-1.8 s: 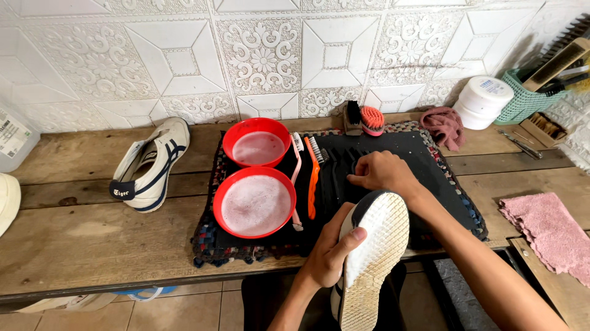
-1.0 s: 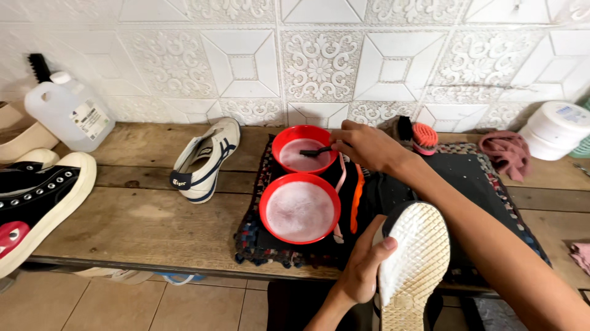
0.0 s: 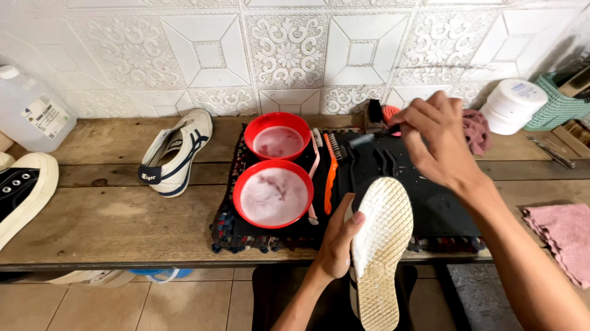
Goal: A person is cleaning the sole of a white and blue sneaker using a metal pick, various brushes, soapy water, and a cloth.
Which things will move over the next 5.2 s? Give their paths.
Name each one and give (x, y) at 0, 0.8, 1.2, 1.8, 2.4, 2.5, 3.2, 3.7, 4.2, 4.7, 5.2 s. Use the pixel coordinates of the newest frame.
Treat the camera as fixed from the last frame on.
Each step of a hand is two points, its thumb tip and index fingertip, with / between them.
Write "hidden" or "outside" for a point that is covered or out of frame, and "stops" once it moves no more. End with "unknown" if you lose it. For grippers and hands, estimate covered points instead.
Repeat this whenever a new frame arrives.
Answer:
white and blue sneaker: (379, 250) (384, 250) (384, 257) (384, 254) (382, 254) (382, 254) (383, 253) (385, 254) (383, 253) (378, 257) (376, 262)
black brush with pale bristles: (383, 132) (429, 175) (394, 229) (426, 193) (386, 235) (382, 241) (380, 258) (386, 242) (407, 212) (418, 188) (414, 179)
left hand: (362, 215)/(376, 210) (371, 213)/(360, 183) (369, 211)/(364, 181) (371, 209)/(362, 178) (369, 203)/(363, 174) (373, 208)/(374, 181) (374, 198)/(359, 169) (373, 201)/(360, 172) (373, 207)/(360, 177) (369, 220)/(356, 195) (360, 216)/(349, 195)
right hand: (407, 132)/(387, 131) (408, 180)/(433, 177) (390, 212)/(423, 217) (399, 200)/(425, 201) (394, 208)/(421, 210) (386, 231)/(414, 233) (393, 222)/(423, 227) (400, 214)/(427, 222) (409, 202)/(436, 217) (396, 194)/(422, 195) (392, 189)/(417, 188)

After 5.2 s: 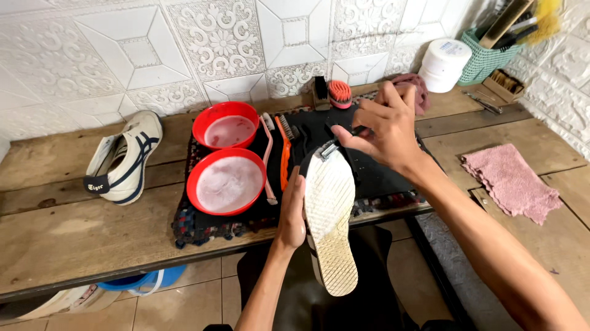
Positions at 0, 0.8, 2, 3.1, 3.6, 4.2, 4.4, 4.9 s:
white and blue sneaker: (329, 221) (330, 219) (327, 214) (329, 211) (330, 212) (337, 211) stops
black brush with pale bristles: (348, 136) (322, 207) (348, 165) (340, 199) (364, 183) (371, 177) (364, 171) (371, 160)
left hand: (305, 180)/(299, 164) (300, 172)/(298, 161) (300, 163)/(299, 149) (294, 172)/(291, 157) (298, 174)/(298, 158) (311, 174)/(320, 154) (311, 169)/(320, 148) (313, 175)/(317, 156)
right hand: (329, 149)/(354, 145) (330, 163)/(352, 170) (366, 177)/(361, 164) (372, 207)/(334, 197) (371, 189)/(350, 186) (370, 182)/(350, 178) (367, 178)/(349, 174) (380, 168)/(363, 164)

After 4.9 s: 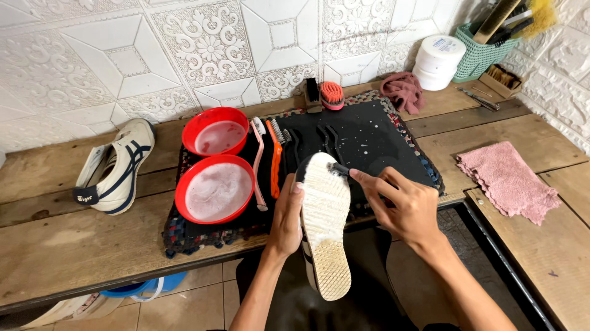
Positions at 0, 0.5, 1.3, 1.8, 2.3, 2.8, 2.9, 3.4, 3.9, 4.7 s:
white and blue sneaker: (325, 225) (325, 226) (324, 227) (325, 227) (321, 245) (324, 228) (322, 233) (317, 225) (313, 205) (312, 171)
black brush with pale bristles: (350, 173) (391, 150) (404, 166) stops
pink cleaning cloth: (507, 180) (507, 180) (508, 169) (431, 192) (330, 196) (396, 155) (332, 178) (373, 220) (315, 253) (304, 210)
left hand: (299, 186)/(304, 166) (300, 187)/(318, 177) (298, 188)/(317, 188) (301, 191)/(318, 188) (291, 188)/(310, 169) (287, 187)/(302, 163) (286, 187)/(301, 162) (284, 183)/(299, 161) (290, 197)/(275, 173) (278, 194)/(312, 180)
right hand: (365, 179)/(347, 175) (396, 167)/(385, 156) (521, 156)/(508, 160) (441, 180)/(439, 192) (343, 225)/(313, 208) (398, 164)/(383, 176) (343, 201)/(334, 186) (374, 225)/(351, 223) (335, 282)/(293, 263) (306, 249)/(284, 222)

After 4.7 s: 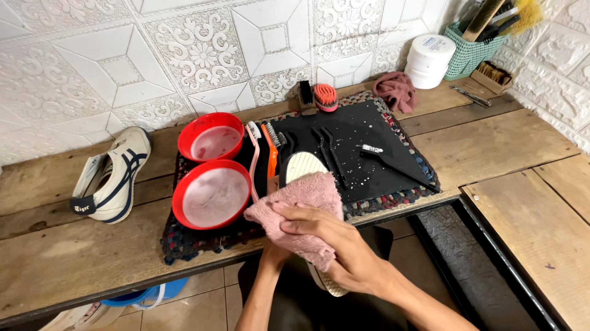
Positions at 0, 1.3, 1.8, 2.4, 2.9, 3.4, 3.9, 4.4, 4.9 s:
white and blue sneaker: (308, 175) (317, 229) (315, 227) (315, 231) (316, 231) (320, 234) (311, 236) (306, 234) (309, 237)
black brush with pale bristles: (396, 167) (396, 167) (396, 167) (396, 167) (378, 153) (372, 157) (364, 163) stops
pink cleaning cloth: (300, 213) (339, 171) (365, 239) (476, 160) stops
black brush with dark bristles: (283, 147) (283, 147) (283, 147) (283, 147) (283, 147) (283, 147) (273, 144) (289, 128) (212, 170)
left hand: (274, 198)/(308, 183) (285, 192)/(304, 180) (295, 196)/(306, 183) (292, 192)/(309, 170) (297, 194)/(305, 165) (306, 202)/(319, 189) (289, 197)/(307, 203) (278, 193)/(294, 165) (283, 195)/(308, 174)
right hand: (303, 253)/(280, 226) (348, 179)/(343, 156) (382, 253)/(348, 243) (412, 171)/(413, 145) (382, 165)/(385, 159) (329, 162)/(332, 156) (270, 174)/(284, 172) (297, 140)/(310, 140) (233, 156)/(241, 151)

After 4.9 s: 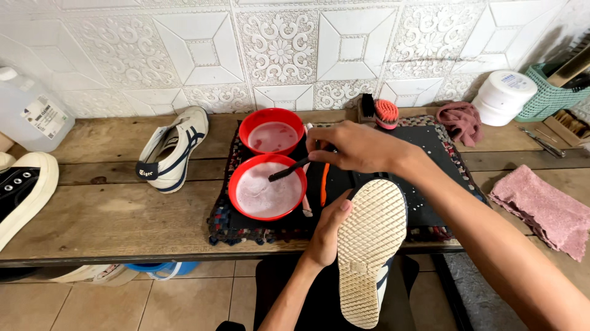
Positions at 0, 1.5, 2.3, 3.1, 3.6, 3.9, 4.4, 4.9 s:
white and blue sneaker: (369, 250) (364, 267) (351, 273) (364, 256) (364, 251) (361, 250) (365, 260) (362, 254)
black brush with dark bristles: (300, 165) (441, 233) (418, 238) (416, 181) (405, 229) (397, 218) (407, 225) (400, 230)
left hand: (350, 202)/(376, 187) (383, 253)/(406, 214) (372, 256)/(395, 228) (374, 240)/(385, 193) (370, 232)/(379, 187) (361, 229)/(377, 189) (371, 250)/(394, 202) (366, 232)/(379, 186)
right hand: (309, 155)/(315, 151) (421, 279)/(410, 204) (387, 208)/(418, 211) (421, 212)/(414, 170) (402, 258)/(393, 230) (392, 251)/(386, 223) (403, 259)/(395, 230) (396, 258)/(389, 231)

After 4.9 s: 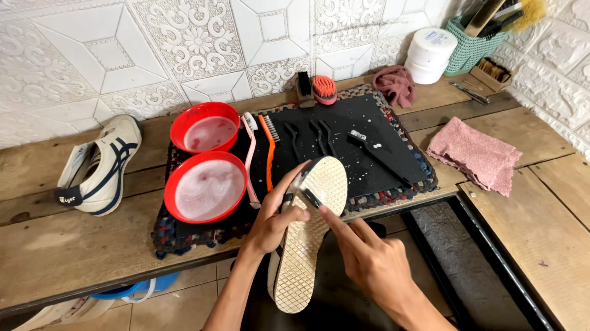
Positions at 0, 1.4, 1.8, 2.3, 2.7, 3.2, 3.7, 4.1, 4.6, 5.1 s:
white and blue sneaker: (306, 234) (307, 232) (305, 232) (309, 234) (310, 232) (310, 235) (308, 231) (297, 257) (294, 247) (301, 231)
black brush with dark bristles: (319, 205) (322, 188) (329, 196) (340, 194) (332, 180) (343, 179) (371, 187) (223, 179) (218, 157) (299, 188)
left hand: (306, 211)/(314, 163) (308, 212)/(316, 164) (307, 212)/(312, 161) (313, 218)/(318, 167) (314, 216)/(320, 167) (313, 219)/(318, 170) (306, 214)/(307, 166) (295, 194)/(290, 160) (281, 177)/(288, 159) (281, 179)/(298, 161)
right hand: (340, 231)/(327, 206) (345, 216)/(332, 193) (346, 219)/(334, 195) (361, 215)/(346, 194) (354, 208)/(341, 185) (370, 202)/(366, 196) (380, 206)/(374, 174) (240, 183)/(227, 170) (239, 167)/(237, 170) (321, 208)/(307, 190)

